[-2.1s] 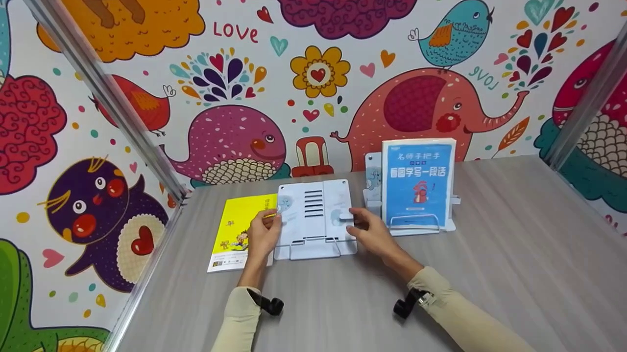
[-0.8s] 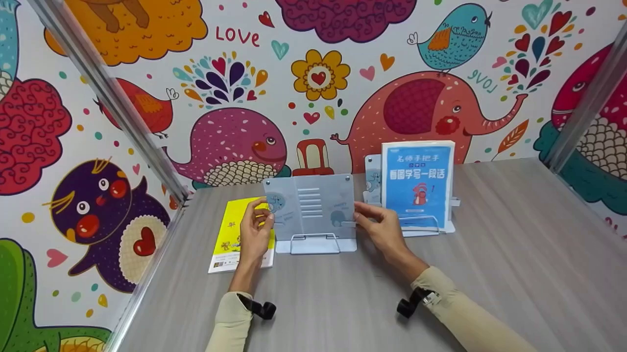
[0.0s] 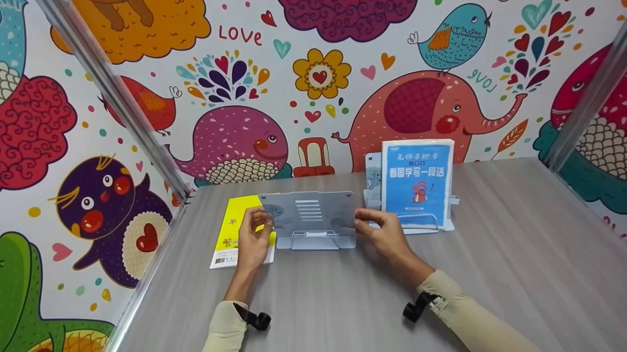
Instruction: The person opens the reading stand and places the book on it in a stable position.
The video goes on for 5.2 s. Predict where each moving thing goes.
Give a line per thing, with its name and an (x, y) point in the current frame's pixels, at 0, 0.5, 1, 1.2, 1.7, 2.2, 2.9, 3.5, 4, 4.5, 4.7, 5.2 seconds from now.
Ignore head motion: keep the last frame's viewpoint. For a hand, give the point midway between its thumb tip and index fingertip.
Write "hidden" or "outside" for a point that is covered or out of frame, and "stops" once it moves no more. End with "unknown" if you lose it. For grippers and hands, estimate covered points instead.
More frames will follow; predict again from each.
pale blue metal reading stand: (310, 217) (310, 220) (307, 220) (306, 221) (308, 230) (308, 233) (309, 233) (313, 234) (318, 231) (333, 232) (334, 232) (330, 226)
left hand: (269, 220) (271, 228) (270, 224) (269, 221) (271, 210) (281, 205) (286, 209) (303, 213) (320, 209) (344, 209) (344, 208) (313, 203)
right hand: (353, 223) (353, 228) (351, 231) (347, 236) (328, 257) (315, 263) (344, 247) (342, 252) (343, 249) (349, 251) (348, 249) (331, 270)

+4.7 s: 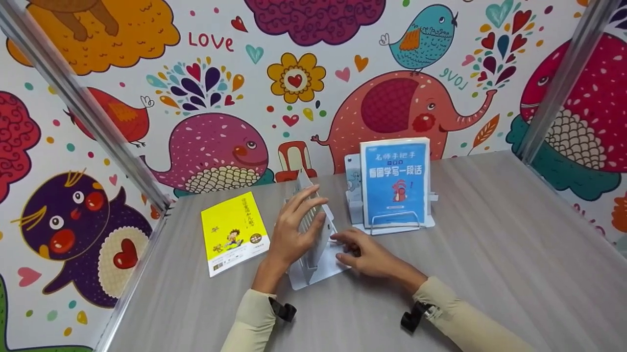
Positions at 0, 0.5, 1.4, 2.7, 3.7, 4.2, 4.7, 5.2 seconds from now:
pale blue metal reading stand: (316, 236) (312, 230) (310, 230) (304, 225) (298, 220) (295, 215) (299, 205) (300, 202)
left hand: (325, 211) (295, 207) (292, 211) (274, 223) stops
right hand: (332, 252) (315, 275) (312, 267) (326, 256) (334, 249) (336, 241) (339, 229) (340, 227)

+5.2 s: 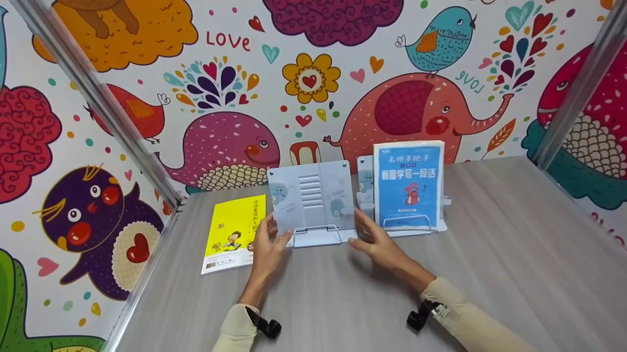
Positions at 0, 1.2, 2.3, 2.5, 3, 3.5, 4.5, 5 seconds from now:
yellow book: (235, 232) (238, 230) (226, 221) (222, 217) (221, 209) (241, 190) (307, 163) (308, 172)
left hand: (282, 225) (215, 245) (200, 244) (198, 242) (200, 235) (217, 219) (278, 193) (281, 198)
right hand: (350, 228) (267, 264) (262, 258) (264, 252) (267, 246) (288, 234) (343, 208) (346, 212)

